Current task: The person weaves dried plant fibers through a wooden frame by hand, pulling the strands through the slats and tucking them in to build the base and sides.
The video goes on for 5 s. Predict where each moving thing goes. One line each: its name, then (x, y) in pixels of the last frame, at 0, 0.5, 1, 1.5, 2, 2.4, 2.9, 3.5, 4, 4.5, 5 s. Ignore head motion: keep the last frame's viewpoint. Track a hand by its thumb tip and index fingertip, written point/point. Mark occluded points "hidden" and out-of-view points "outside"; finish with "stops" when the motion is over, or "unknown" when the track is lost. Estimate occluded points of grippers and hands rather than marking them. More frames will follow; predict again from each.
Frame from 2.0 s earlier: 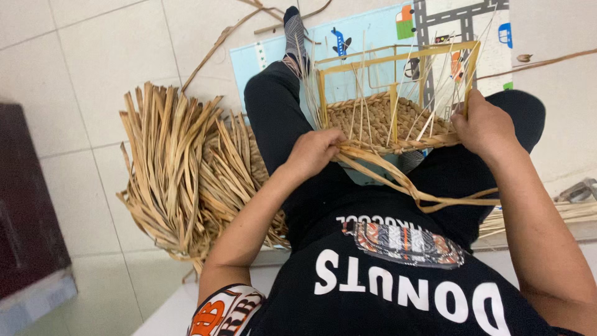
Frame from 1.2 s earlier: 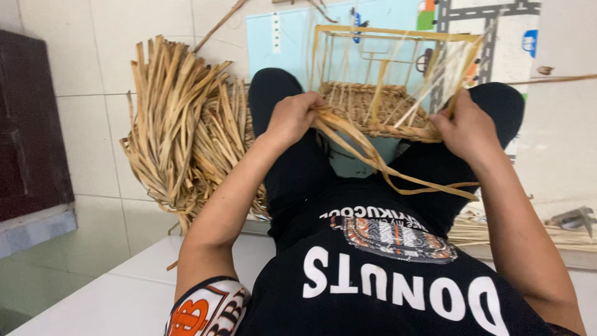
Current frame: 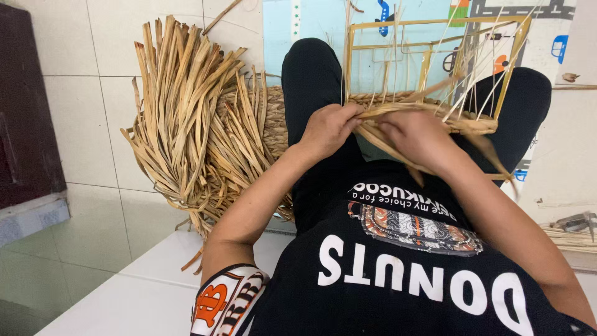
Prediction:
dried fiber weaving strands: (401, 112) (394, 169) (390, 160) (381, 124) (423, 115) (441, 131) (397, 146) (399, 127) (405, 110) (418, 133) (407, 152)
left hand: (359, 120)/(360, 114) (359, 112)/(366, 107) (364, 110)/(356, 113) (370, 116)/(377, 109) (372, 116)/(373, 112) (375, 111)/(381, 105) (376, 109)/(369, 112) (380, 109)/(387, 106) (388, 111)/(384, 108) (382, 121)/(385, 111) (384, 112)/(386, 111)
right hand: (384, 129)/(381, 122) (385, 124)/(366, 125) (390, 123)/(392, 118) (388, 138)/(395, 133) (387, 111)/(380, 101) (398, 128)/(380, 130) (399, 127)/(405, 116) (403, 135)/(409, 126) (412, 107)/(425, 104) (387, 116)/(384, 97) (427, 125)/(426, 106)

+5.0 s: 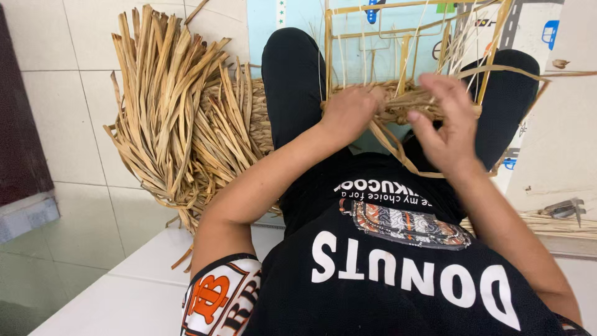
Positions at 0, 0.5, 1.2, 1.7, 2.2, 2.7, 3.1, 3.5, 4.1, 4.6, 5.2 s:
partly woven basket frame: (410, 63) (410, 62) (410, 61) (394, 69) (408, 68) (403, 69) (398, 68) (402, 66) (401, 66) stops
dried fiber weaving strands: (396, 145) (398, 141) (443, 89) (438, 109) (399, 125) (392, 132) (457, 128) (478, 112) (441, 77) (399, 136) (409, 132)
left hand: (373, 105)/(376, 103) (379, 94)/(381, 88) (388, 100)/(380, 97) (366, 121)/(359, 114) (380, 110)/(382, 103) (377, 103)/(371, 100) (383, 102)/(383, 100) (388, 107)/(386, 104) (391, 99)/(387, 98) (384, 96)/(381, 95) (377, 99)/(378, 90)
right hand: (416, 117)/(415, 97) (396, 116)/(405, 108) (397, 113)/(400, 110) (379, 101)/(387, 106) (413, 114)/(404, 108) (394, 120)/(402, 113) (382, 141)/(396, 130) (400, 102)/(412, 98) (394, 123)/(402, 104) (392, 84)/(393, 80) (404, 110)/(409, 110)

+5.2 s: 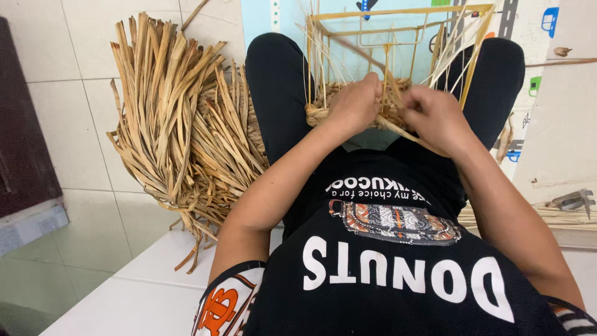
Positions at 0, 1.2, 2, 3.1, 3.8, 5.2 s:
partly woven basket frame: (392, 69) (404, 75) (414, 61) (405, 70) (393, 73) (385, 77)
dried fiber weaving strands: (406, 133) (436, 139) (437, 122) (430, 134) (423, 139) (393, 134)
single dried fiber strip: hidden hidden hidden (241, 113) (192, 93) (402, 115)
left hand: (373, 102)/(373, 93) (396, 109)/(400, 104) (348, 99)/(349, 84) (250, 130)/(253, 120) (210, 115)/(206, 114) (365, 99)/(363, 93)
right hand: (400, 112)/(406, 112) (496, 107)/(484, 108) (517, 97)/(502, 98) (464, 118)/(464, 118) (443, 119)/(441, 116) (400, 129)/(403, 98)

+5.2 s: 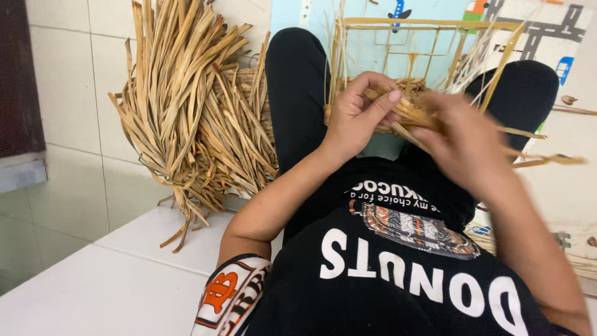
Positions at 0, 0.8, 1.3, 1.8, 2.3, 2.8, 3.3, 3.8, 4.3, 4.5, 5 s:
partly woven basket frame: (415, 77) (426, 71) (427, 71) (416, 76) stops
dried fiber weaving strands: (410, 135) (444, 151) (453, 155) (441, 160) (444, 155) (436, 155) (436, 153) (441, 118) (431, 140) (439, 153) (452, 151)
single dried fiber strip: (424, 118) (423, 115) (440, 112) (495, 152) (497, 150) (507, 125) (514, 136) (522, 135) (481, 109) (493, 85) (480, 109)
left hand: (392, 95)/(390, 90) (386, 119)/(393, 101) (435, 111)/(427, 107) (392, 108)/(395, 108) (387, 105)/(394, 98) (390, 115)/(390, 113) (408, 106)/(409, 105) (415, 117)/(415, 113) (412, 114)/(410, 113) (414, 115)/(413, 112) (419, 111)/(418, 109)
right hand: (418, 132)/(427, 101) (436, 121)/(429, 107) (437, 118)/(436, 109) (417, 114)/(421, 116) (408, 113)/(413, 112) (420, 119)/(423, 109) (437, 124)/(442, 120) (455, 101)/(460, 100) (432, 124)/(432, 122) (427, 109)/(422, 97) (553, 104)/(574, 70)

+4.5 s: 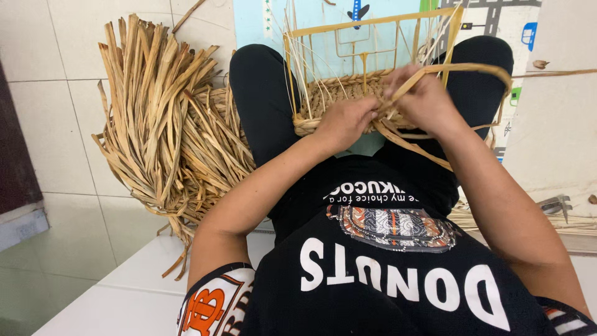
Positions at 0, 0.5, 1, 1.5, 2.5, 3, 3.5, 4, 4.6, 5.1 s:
partly woven basket frame: (369, 75) (369, 72) (371, 75) (369, 70) (364, 71) stops
dried fiber weaving strands: (410, 145) (419, 142) (402, 137) (451, 131) (443, 101) (418, 132) (420, 112) (463, 119) (447, 120) (437, 123)
single dried fiber strip: (448, 68) (436, 96) (409, 127) (461, 131) (458, 96) (420, 119) (424, 112) (427, 44) (530, 101) (442, 115)
left hand: (377, 111)/(376, 109) (383, 106)/(382, 104) (383, 106)/(380, 101) (387, 107)/(389, 102) (391, 106)/(391, 100) (391, 103)/(384, 103) (396, 120)/(400, 110) (403, 113)/(396, 105) (406, 109)/(407, 107) (408, 97)/(407, 90)
right hand: (391, 103)/(385, 92) (499, 82)/(513, 44) (407, 127)/(415, 125) (402, 131)/(406, 126) (427, 106)/(409, 115) (430, 128)/(432, 125) (429, 118)/(434, 110) (409, 96)/(408, 95) (465, 100)/(468, 78) (449, 119)/(466, 122)

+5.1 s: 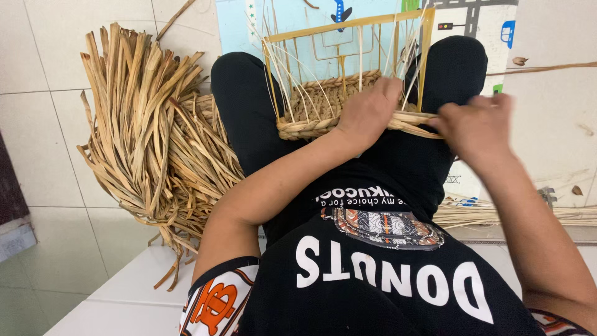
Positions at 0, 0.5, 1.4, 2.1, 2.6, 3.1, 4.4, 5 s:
partly woven basket frame: (347, 77) (342, 78) (344, 76) (341, 77) (342, 75) (345, 77) (341, 73) (312, 70)
dried fiber weaving strands: (420, 126) (411, 113) (439, 106) (423, 139) (425, 114) (434, 95) (443, 127) (442, 115)
single dried fiber strip: (424, 119) (415, 111) (453, 100) (430, 120) (429, 111) (457, 82) (461, 108) (443, 89)
left hand: (390, 102)/(390, 95) (402, 121)/(397, 115) (402, 108)/(399, 106) (402, 104)/(404, 90) (413, 116)/(407, 109) (411, 109)/(409, 106) (425, 93)/(426, 97) (397, 105)/(391, 98)
right hand: (432, 121)/(448, 124) (422, 113)/(429, 111) (431, 109)/(419, 112) (432, 129)/(434, 118) (430, 112)/(446, 91) (429, 94)/(427, 83) (475, 131)/(485, 123) (481, 75)/(479, 70)

